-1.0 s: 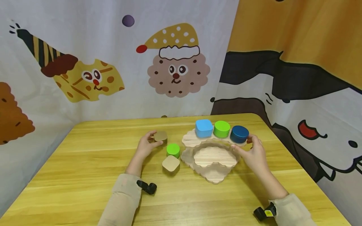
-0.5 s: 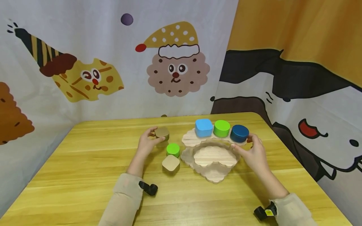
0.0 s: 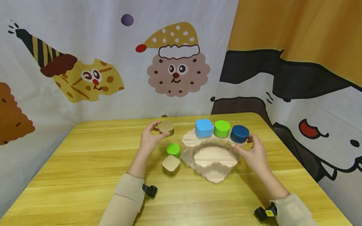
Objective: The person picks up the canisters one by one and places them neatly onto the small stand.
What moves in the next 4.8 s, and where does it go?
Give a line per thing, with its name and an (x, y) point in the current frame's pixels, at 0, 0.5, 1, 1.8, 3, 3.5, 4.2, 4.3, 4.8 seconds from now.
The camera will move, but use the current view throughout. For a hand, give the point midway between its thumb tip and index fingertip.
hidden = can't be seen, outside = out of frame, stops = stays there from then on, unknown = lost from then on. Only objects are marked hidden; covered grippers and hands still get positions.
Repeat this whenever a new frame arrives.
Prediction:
gold square canister: (166, 129) (171, 127) (179, 128) (190, 132) stops
left hand: (166, 127) (172, 126) (180, 127) (190, 132) (187, 131) (175, 142) (171, 159) (171, 160) (173, 164)

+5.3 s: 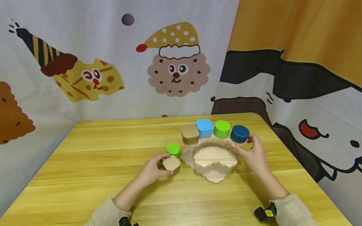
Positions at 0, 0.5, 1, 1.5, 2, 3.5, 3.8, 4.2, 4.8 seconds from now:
gold square canister: (171, 164) (173, 164) (178, 164) (189, 165) (199, 162) (222, 155) (225, 155) (227, 154) (228, 155)
left hand: (173, 164) (174, 164) (179, 165) (189, 165) (201, 162) (224, 154) (226, 153) (229, 153) (230, 154)

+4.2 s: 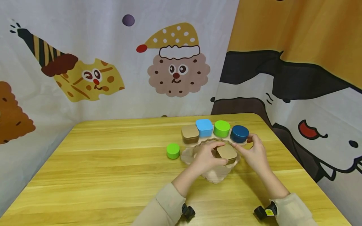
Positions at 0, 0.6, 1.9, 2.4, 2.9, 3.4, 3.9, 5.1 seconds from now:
green round canister: (173, 151) (173, 151) (173, 151) (173, 151) (173, 151) (173, 150) (173, 151) (168, 141)
left hand: (228, 153) (230, 154) (196, 161) (181, 151) (173, 146) (175, 148) (176, 149) (172, 139)

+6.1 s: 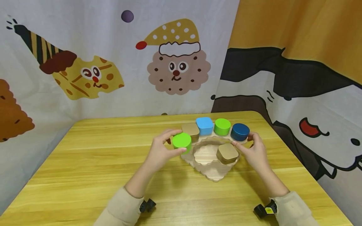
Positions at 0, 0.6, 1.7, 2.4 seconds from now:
green round canister: (182, 143) (198, 154) (206, 155) (207, 155)
left hand: (186, 141) (202, 153) (209, 154) (210, 153)

